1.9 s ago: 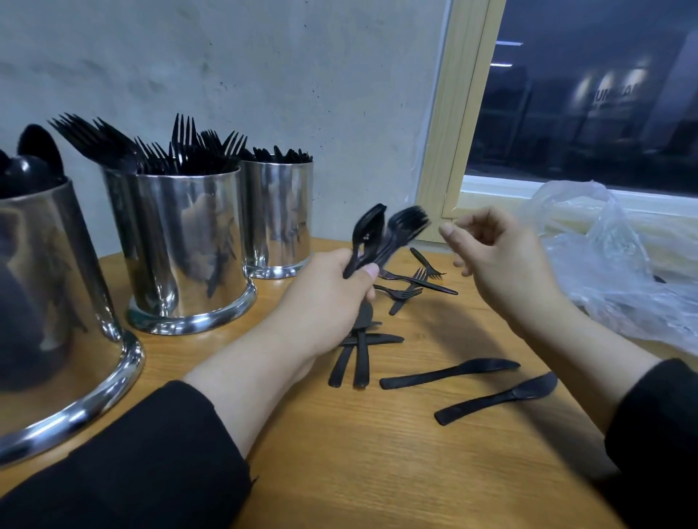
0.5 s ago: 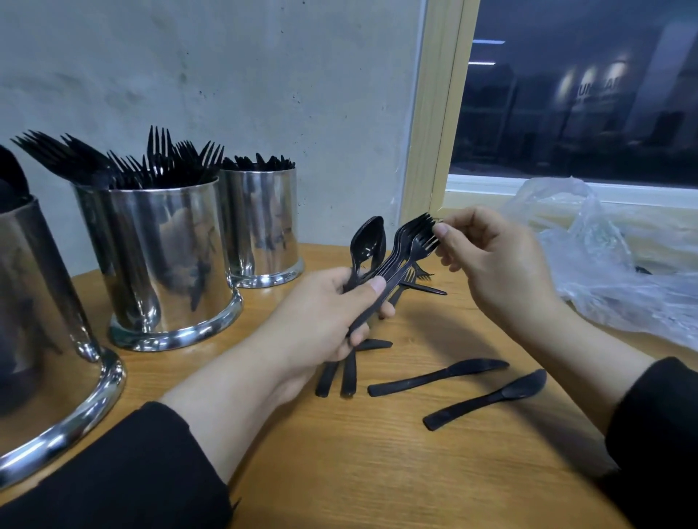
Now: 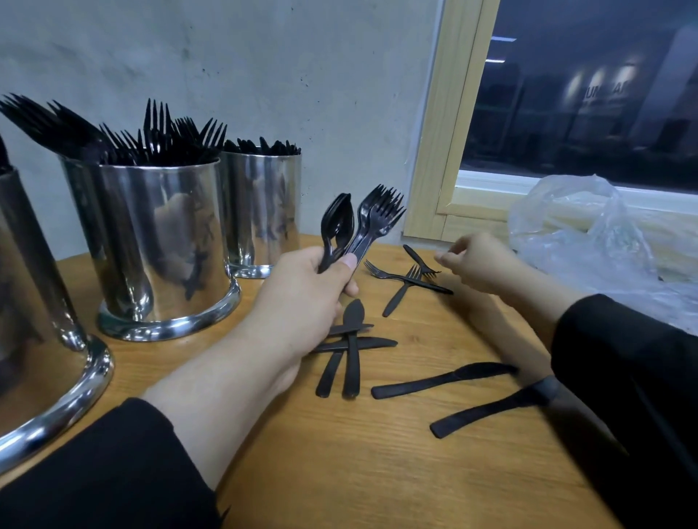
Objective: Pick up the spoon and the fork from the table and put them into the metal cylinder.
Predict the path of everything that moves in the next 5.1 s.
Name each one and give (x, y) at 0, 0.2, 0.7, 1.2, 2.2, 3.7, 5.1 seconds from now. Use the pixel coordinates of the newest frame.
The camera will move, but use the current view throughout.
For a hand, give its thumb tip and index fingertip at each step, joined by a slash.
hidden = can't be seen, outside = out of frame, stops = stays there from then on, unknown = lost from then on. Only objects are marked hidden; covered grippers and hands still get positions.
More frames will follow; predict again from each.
bunch of black plastic spoons: (335, 231) (331, 227) (330, 225) (317, 219) (348, 238) (291, 215) (299, 205)
bunch of black plastic forks: (371, 224) (366, 221) (365, 220) (351, 209) (382, 234) (318, 201) (327, 188)
black plastic fork: (420, 261) (417, 259) (408, 258) (413, 218) hidden hidden hidden
black plastic fork: (409, 280) (409, 280) (409, 280) (409, 280) (409, 280) (374, 203) hidden
black plastic fork: (402, 291) (402, 291) (402, 291) (402, 291) (402, 291) (402, 291) (363, 254)
left hand: (348, 252)/(352, 287) (343, 249)/(347, 285) (343, 246)/(347, 284) (329, 234)/(335, 274) (353, 261)/(349, 297) (309, 235)/(321, 253) (304, 228)/(303, 260)
right hand: (433, 252)/(448, 263) (421, 257)/(444, 272) (421, 264)/(445, 273) (454, 219)/(452, 221) (429, 219)/(429, 221) (383, 213)/(374, 221) (399, 216)/(402, 225)

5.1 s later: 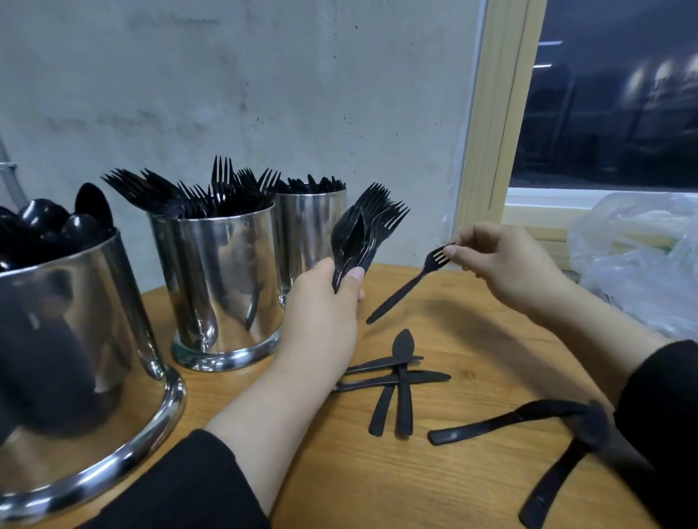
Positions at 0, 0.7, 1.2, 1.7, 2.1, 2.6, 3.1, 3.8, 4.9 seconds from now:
bunch of black plastic spoons: (347, 242) (365, 241) (345, 232) (156, 213) (150, 224) (167, 229) (171, 228) (24, 172) outside
bunch of black plastic forks: (374, 227) (400, 231) (387, 231) (292, 55) (226, 137) (227, 172) (190, 170) stops
black plastic fork: (410, 286) (403, 262) hidden hidden hidden hidden hidden hidden hidden
left hand: (352, 264)/(351, 295) (385, 266)/(397, 291) (371, 260)/(379, 290) (178, 226)/(225, 261) (176, 235)/(216, 276) (191, 238)/(229, 278) (197, 240)/(231, 280) (114, 205)/(27, 304) outside
right hand: (446, 246)/(450, 256) (420, 197)/(432, 188) (386, 186)/(379, 197) outside/(292, 6) (212, 103)/(225, 113) (182, 147)/(197, 146) (192, 147)/(205, 127) outside outside

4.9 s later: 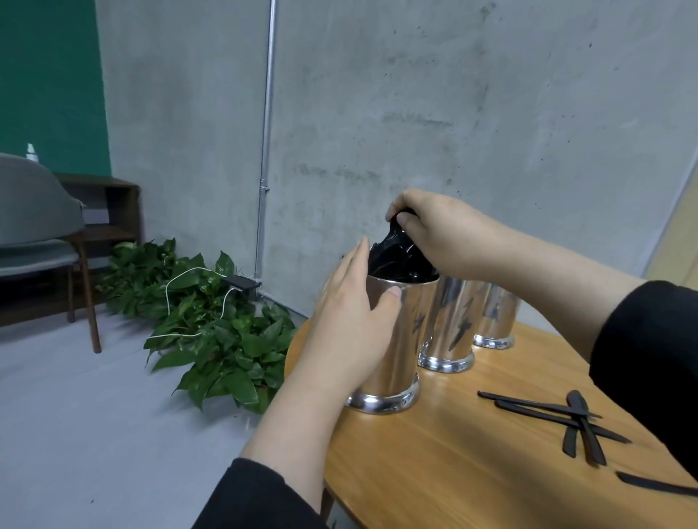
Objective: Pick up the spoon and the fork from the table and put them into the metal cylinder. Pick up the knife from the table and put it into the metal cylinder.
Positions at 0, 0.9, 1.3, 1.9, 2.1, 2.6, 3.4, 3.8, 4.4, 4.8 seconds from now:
bunch of black plastic spoons: (397, 238) (391, 260) (383, 251) hidden hidden hidden hidden hidden hidden hidden
black plastic knife: (585, 426) (585, 426) (585, 426) (585, 426) (585, 426) (596, 418) (639, 433) (637, 422) outside outside
left hand: (395, 280)/(366, 227) (396, 283)/(368, 246) (394, 279)/(377, 244) (490, 288)/(494, 278) (631, 441)/(598, 393) (623, 442)/(579, 416) (609, 413)/(585, 402) (608, 407)/(599, 409) outside outside
right hand: (403, 212)/(391, 218) (384, 222)/(387, 236) (373, 204)/(368, 208) (639, 348)/(607, 327) outside outside outside outside outside outside

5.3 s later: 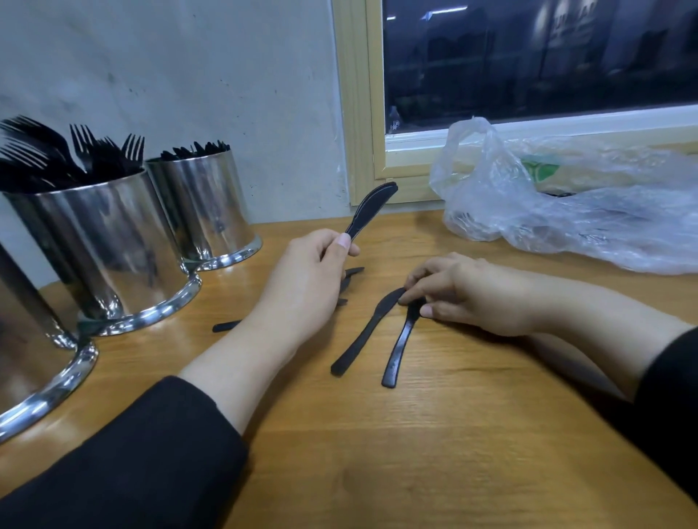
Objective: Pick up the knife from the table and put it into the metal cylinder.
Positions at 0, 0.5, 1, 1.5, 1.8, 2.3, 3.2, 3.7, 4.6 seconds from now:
black plastic knife: (360, 220) (363, 221) (383, 266) (310, 211) (306, 209) (329, 229) (239, 207) (291, 236) (253, 210)
black plastic knife: (404, 338) (404, 306) (394, 254) hidden hidden hidden hidden hidden hidden
black plastic knife: (369, 329) (369, 329) (369, 329) (371, 328) (371, 325) (368, 279) hidden hidden hidden
black plastic knife: (234, 325) (234, 325) (234, 325) (234, 325) (234, 325) (234, 325) (247, 313) (287, 261) hidden
black plastic knife: (351, 272) (351, 272) (351, 272) (351, 272) (351, 272) (351, 272) (351, 272) (351, 272) (303, 286)
left hand: (343, 230)/(363, 252) (342, 236)/(363, 258) (382, 251)/(397, 285) (306, 224)/(314, 257) (301, 223)/(309, 252) (320, 247)/(324, 274) (247, 227)/(252, 254) (287, 256)/(274, 285) (252, 229)/(260, 257)
right hand: (418, 310)/(398, 305) (424, 296)/(423, 291) (410, 248)/(410, 246) (400, 307)/(386, 288) (399, 309)/(389, 306) (393, 265)/(393, 271) (335, 304)/(332, 304) (351, 254)/(352, 254) (342, 269)/(345, 266)

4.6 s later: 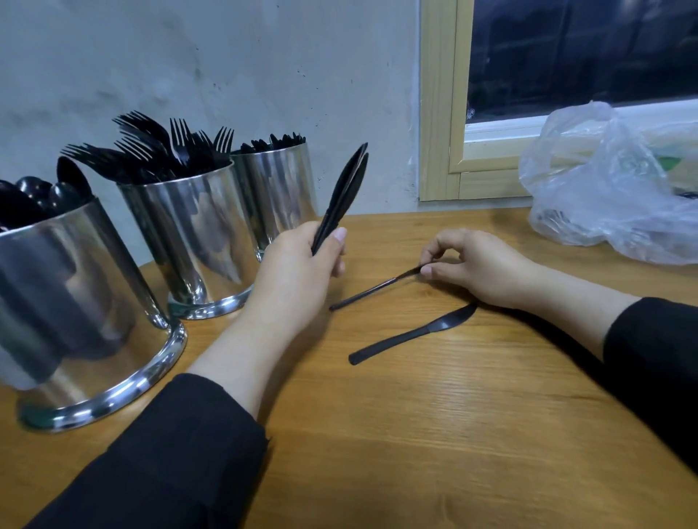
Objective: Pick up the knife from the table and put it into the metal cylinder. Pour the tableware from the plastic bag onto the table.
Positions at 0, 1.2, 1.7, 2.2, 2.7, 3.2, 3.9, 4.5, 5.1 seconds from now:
black plastic knife: (339, 205) (374, 238) (373, 239) (371, 226) (369, 209) (341, 144) (273, 123) hidden hidden
black plastic knife: (382, 286) (396, 235) (396, 236) hidden hidden hidden hidden hidden hidden
black plastic knife: (414, 333) (414, 321) (418, 312) (397, 216) hidden hidden hidden hidden hidden
left hand: (338, 225)/(342, 253) (383, 260)/(377, 291) (380, 263)/(371, 299) (390, 258)/(381, 282) (381, 252)/(361, 271) (342, 202)/(323, 195) (286, 192)/(294, 214) (290, 192)/(298, 216) (492, 270)/(475, 233)
right hand: (421, 269)/(424, 267) (436, 311)/(454, 312) (438, 319)/(461, 307) (417, 210)/(425, 175) (362, 165)/(369, 198) (333, 88)/(335, 118) (248, 105)/(268, 107) (252, 92)/(260, 109) (557, 248)/(550, 211)

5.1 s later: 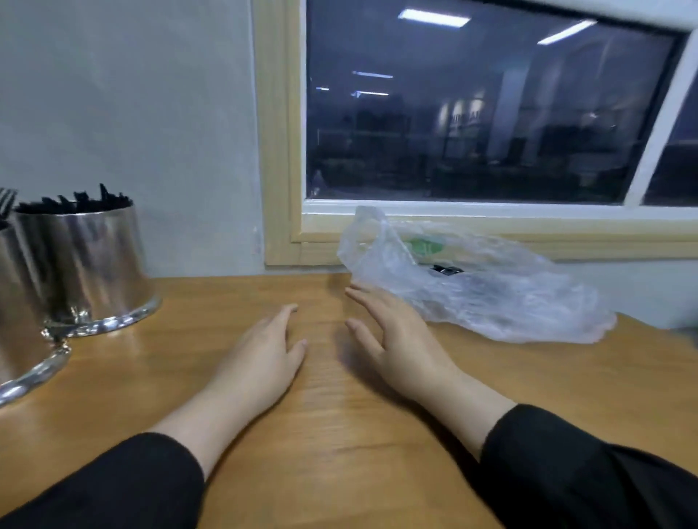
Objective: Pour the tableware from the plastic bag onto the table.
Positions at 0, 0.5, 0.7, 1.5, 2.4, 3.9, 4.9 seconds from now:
translucent plastic bag with green print: (474, 281) (481, 273) (476, 280) (393, 363) (340, 351) (294, 217) (487, 139)
pile of black plastic cutlery: (445, 270) (471, 283) (466, 286) (375, 395) (306, 427) (271, 405) (319, 357)
left hand: (308, 337)/(298, 303) (426, 314)/(405, 247) (419, 316)/(404, 270) (245, 345)/(241, 356) outside/(263, 367) (138, 126)/(161, 120) (346, 105)/(365, 94)
right hand: (349, 319)/(347, 288) (446, 326)/(442, 303) (444, 323)/(435, 324) (492, 341)/(484, 335) (410, 379)/(397, 368) (440, 144)/(423, 152) (609, 130)/(581, 137)

